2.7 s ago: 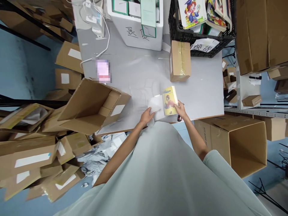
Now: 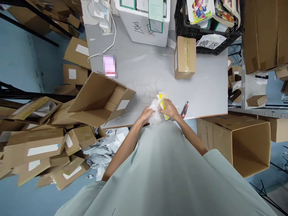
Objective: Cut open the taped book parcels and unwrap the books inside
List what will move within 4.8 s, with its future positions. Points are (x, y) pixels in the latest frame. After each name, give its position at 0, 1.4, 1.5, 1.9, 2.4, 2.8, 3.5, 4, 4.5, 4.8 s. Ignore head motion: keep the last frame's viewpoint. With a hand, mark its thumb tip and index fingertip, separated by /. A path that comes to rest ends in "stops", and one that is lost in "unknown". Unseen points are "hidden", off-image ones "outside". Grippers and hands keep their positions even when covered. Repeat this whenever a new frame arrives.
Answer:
yellow children's book: (164, 106) (156, 108) (156, 108) (156, 108) (156, 108) (163, 106) (165, 107) (170, 107) (168, 110) (164, 109)
white foam wrapping: hidden (83, 110) (64, 109) (102, 99) (111, 99) (107, 103) stops
right hand: (161, 109)/(163, 99) (65, 110)/(77, 96) (59, 116)/(68, 102) (108, 109)/(112, 103) (152, 108)/(155, 104) (165, 104)/(168, 103) (167, 106)/(169, 106) (181, 110)/(180, 104) (181, 114)/(180, 108) (176, 110)/(177, 101)

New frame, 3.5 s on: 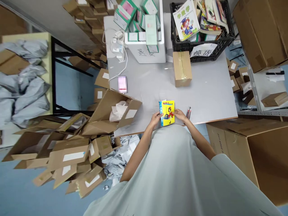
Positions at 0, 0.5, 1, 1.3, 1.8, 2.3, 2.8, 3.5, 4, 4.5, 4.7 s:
yellow children's book: (167, 113) (167, 111) (163, 113) (160, 113) (162, 108) (167, 106) (161, 109) (166, 109) (171, 121) (171, 113) (164, 112)
left hand: (166, 112)/(164, 113) (157, 114)/(159, 111) (152, 118)/(155, 114) (154, 114)/(154, 113) (163, 117)/(161, 113) (153, 116)/(152, 116) (160, 116)/(157, 112) (158, 118)/(156, 112) (159, 119)/(158, 117) (157, 121)/(155, 118) (155, 119)/(153, 117)
right hand: (168, 112)/(171, 112) (175, 112)/(176, 108) (173, 116)/(175, 111) (171, 113)/(172, 105) (166, 117)/(163, 110) (174, 118)/(172, 109) (168, 117)/(171, 106) (174, 118)/(173, 112) (176, 118)/(175, 113) (176, 117)/(175, 113) (172, 118)/(172, 112)

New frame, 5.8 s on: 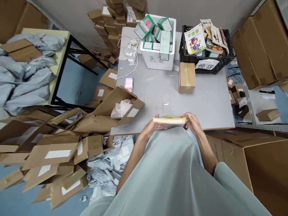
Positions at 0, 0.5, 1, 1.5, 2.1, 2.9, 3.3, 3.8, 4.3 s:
yellow children's book: (170, 121) (166, 108) (169, 114) (169, 111) (172, 110) (172, 118) (167, 114) (167, 90) (156, 37)
left hand: (162, 115)/(166, 123) (167, 118)/(165, 114) (161, 117)/(161, 116) (165, 117)/(164, 118) (162, 115)/(158, 108) (160, 115)/(157, 114) (158, 108)/(156, 108) (158, 95)/(154, 84) (141, 37)/(137, 34)
right hand: (186, 114)/(183, 119) (170, 118)/(171, 110) (178, 113)/(176, 113) (178, 112)/(179, 106) (180, 110)/(176, 108) (178, 116)/(177, 112) (177, 114)/(174, 107) (175, 89)/(175, 84) (161, 35)/(165, 32)

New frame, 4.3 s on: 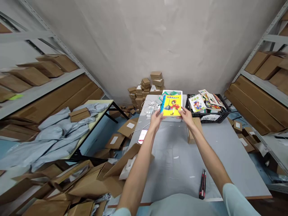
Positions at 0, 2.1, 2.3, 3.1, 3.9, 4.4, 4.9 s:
white foam wrapping: (128, 168) (113, 198) outside hidden hidden hidden hidden
open cardboard parcel box: (124, 171) (114, 195) outside outside hidden hidden hidden
right hand: (177, 110)/(179, 105) (124, 187)/(127, 184) outside unknown

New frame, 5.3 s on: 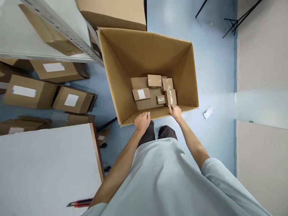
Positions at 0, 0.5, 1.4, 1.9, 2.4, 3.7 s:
taped cardboard parcel: (171, 97) (171, 97) (171, 97) (170, 99) (166, 96) outside
left hand: (148, 115)/(149, 119) (145, 117)/(146, 121) (152, 102)/(153, 104) (168, 98)/(167, 98) (164, 94)/(162, 92) outside
right hand: (170, 106)/(170, 109) (167, 107)/(168, 111) (173, 92)/(173, 94) (175, 96)/(174, 100) (171, 94)/(169, 98) outside

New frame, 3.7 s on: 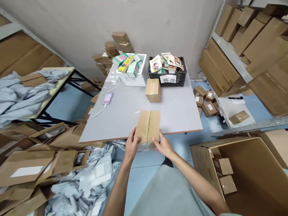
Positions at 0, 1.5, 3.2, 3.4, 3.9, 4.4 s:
taped cardboard parcel: (148, 129) hidden hidden hidden (120, 121) (120, 121)
narrow taped parcel with white label: (208, 174) (208, 174) (229, 175) (254, 178) (166, 120) (142, 118)
left hand: (138, 136)/(137, 126) (226, 162)/(225, 161) (226, 173)/(221, 165) (239, 171)/(236, 158) (157, 132)/(152, 128) (143, 133)/(141, 134)
right hand: (152, 138)/(153, 130) (232, 187)/(230, 184) (242, 187)/(240, 194) (265, 201)/(266, 211) (174, 115)/(179, 109) (144, 117)/(146, 111)

